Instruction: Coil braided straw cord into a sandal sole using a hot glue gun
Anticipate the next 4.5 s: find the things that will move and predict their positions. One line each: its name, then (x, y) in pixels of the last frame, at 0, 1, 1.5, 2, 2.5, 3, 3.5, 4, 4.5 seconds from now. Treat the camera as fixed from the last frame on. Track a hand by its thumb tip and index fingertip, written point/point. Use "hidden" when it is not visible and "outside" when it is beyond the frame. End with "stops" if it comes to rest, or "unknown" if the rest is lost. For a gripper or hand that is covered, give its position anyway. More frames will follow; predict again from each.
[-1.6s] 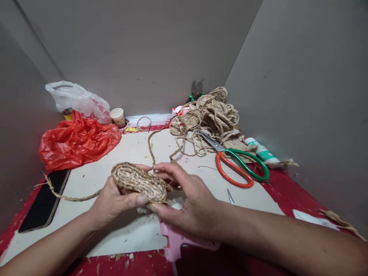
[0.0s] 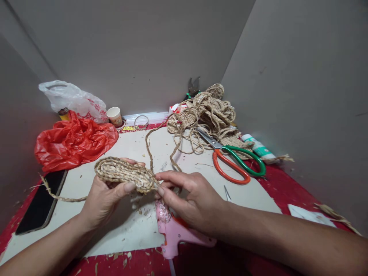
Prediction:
coiled straw sandal sole with trailing cord: (125, 175) (127, 185) (129, 188) (130, 188) (147, 174) (144, 193) (137, 180) (127, 176) (134, 185)
pink hot glue gun: (175, 233) (175, 233) (175, 233) (175, 233) (175, 233) (175, 233) (175, 233) (175, 233) (220, 167)
left hand: (133, 182)/(129, 164) (143, 202)/(138, 169) (146, 206)/(143, 179) (148, 203)/(146, 178) (133, 176)/(135, 148) (153, 195)/(153, 181) (145, 180)/(143, 178) (135, 167)/(129, 169) (141, 174)/(136, 173)
right hand: (161, 189)/(152, 191) (155, 204)/(150, 182) (150, 215)/(148, 181) (153, 212)/(149, 187) (164, 185)/(160, 172) (159, 201)/(148, 185) (162, 186)/(154, 175) (194, 242)/(186, 229) (228, 184)/(204, 182)

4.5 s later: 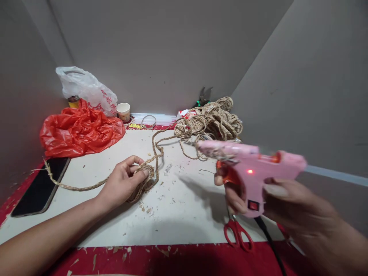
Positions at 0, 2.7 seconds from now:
coiled straw sandal sole with trailing cord: (143, 180) (153, 187)
pink hot glue gun: (252, 169) (211, 193)
left hand: (151, 170)/(145, 169) (161, 185)/(154, 182)
right hand: (247, 189)/(216, 185) (193, 199)/(175, 185)

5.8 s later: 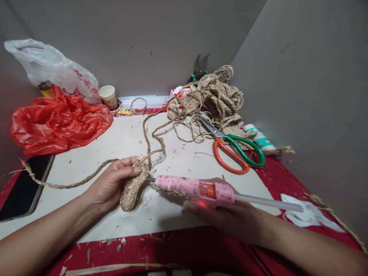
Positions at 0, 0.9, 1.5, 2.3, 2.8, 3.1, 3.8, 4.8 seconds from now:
coiled straw sandal sole with trailing cord: (134, 187) (134, 187) (134, 186) (115, 165) (110, 178) (112, 177) (116, 176) (111, 179)
pink hot glue gun: hidden (194, 196) (186, 207) (176, 222) stops
left hand: (144, 171)/(141, 171) (144, 171)/(141, 171) (144, 171)/(140, 171) (127, 163)/(120, 162) (129, 165)/(121, 162) (128, 162)/(121, 156) (126, 164)/(119, 151) (119, 155)/(113, 148)

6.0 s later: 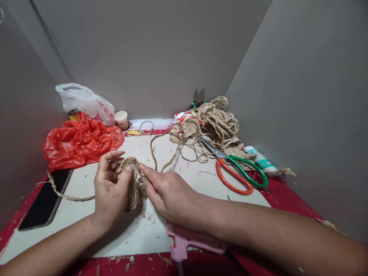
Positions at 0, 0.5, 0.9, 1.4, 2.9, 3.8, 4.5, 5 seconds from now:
coiled straw sandal sole with trailing cord: (131, 182) (137, 173) (138, 168) (137, 164) (156, 177) (156, 178) (153, 182) (152, 184)
left hand: (131, 165)/(122, 156) (134, 157)/(128, 147) (136, 152)/(128, 142) (136, 153)/(130, 143) (133, 159)/(133, 164) (128, 150)/(133, 154) (135, 151)/(135, 153) (122, 144)/(130, 150)
right hand: (146, 185)/(137, 166) (148, 179)/(141, 156) (149, 171)/(143, 166) (147, 180)/(137, 168) (169, 184)/(159, 169) (170, 184)/(158, 170) (169, 187)/(155, 174) (168, 188)/(153, 175)

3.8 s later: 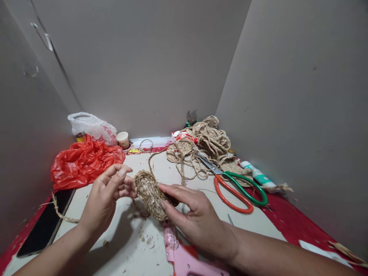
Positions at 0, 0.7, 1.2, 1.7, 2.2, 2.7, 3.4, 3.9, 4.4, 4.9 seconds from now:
coiled straw sandal sole with trailing cord: (151, 195) (149, 200) (148, 202) (153, 192) (152, 192) (152, 193) (152, 192) (146, 187) (144, 183) (143, 184)
pink hot glue gun: (184, 258) (184, 258) (184, 258) (184, 258) (184, 258) (184, 258) (184, 258) (184, 258) (178, 251) (192, 238)
left hand: (127, 170)/(131, 173) (133, 171)/(133, 172) (122, 165)/(129, 170) (139, 177)/(145, 182) (153, 191)/(154, 185) (155, 192)/(156, 190) (155, 186)/(155, 186) (150, 183)/(149, 183) (147, 180)/(143, 182) (146, 180)/(144, 183)
right hand: (165, 202)/(153, 188) (164, 205)/(151, 192) (163, 206)/(150, 193) (165, 198)/(155, 184) (166, 202)/(156, 185) (165, 202)/(153, 191) (161, 203)/(151, 185) (166, 201)/(155, 192) (184, 253)/(175, 225) (208, 250)/(185, 210)

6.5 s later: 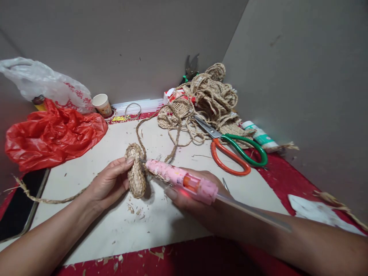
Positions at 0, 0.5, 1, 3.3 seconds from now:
pink hot glue gun: (184, 182) (185, 183) (186, 183) (186, 197)
left hand: (137, 163)/(139, 166) (136, 162)/(139, 165) (136, 164)/(138, 166) (131, 159)/(133, 160)
right hand: (164, 191)/(165, 194) (165, 191)/(181, 198) (165, 193)/(182, 201) (165, 207)/(194, 211)

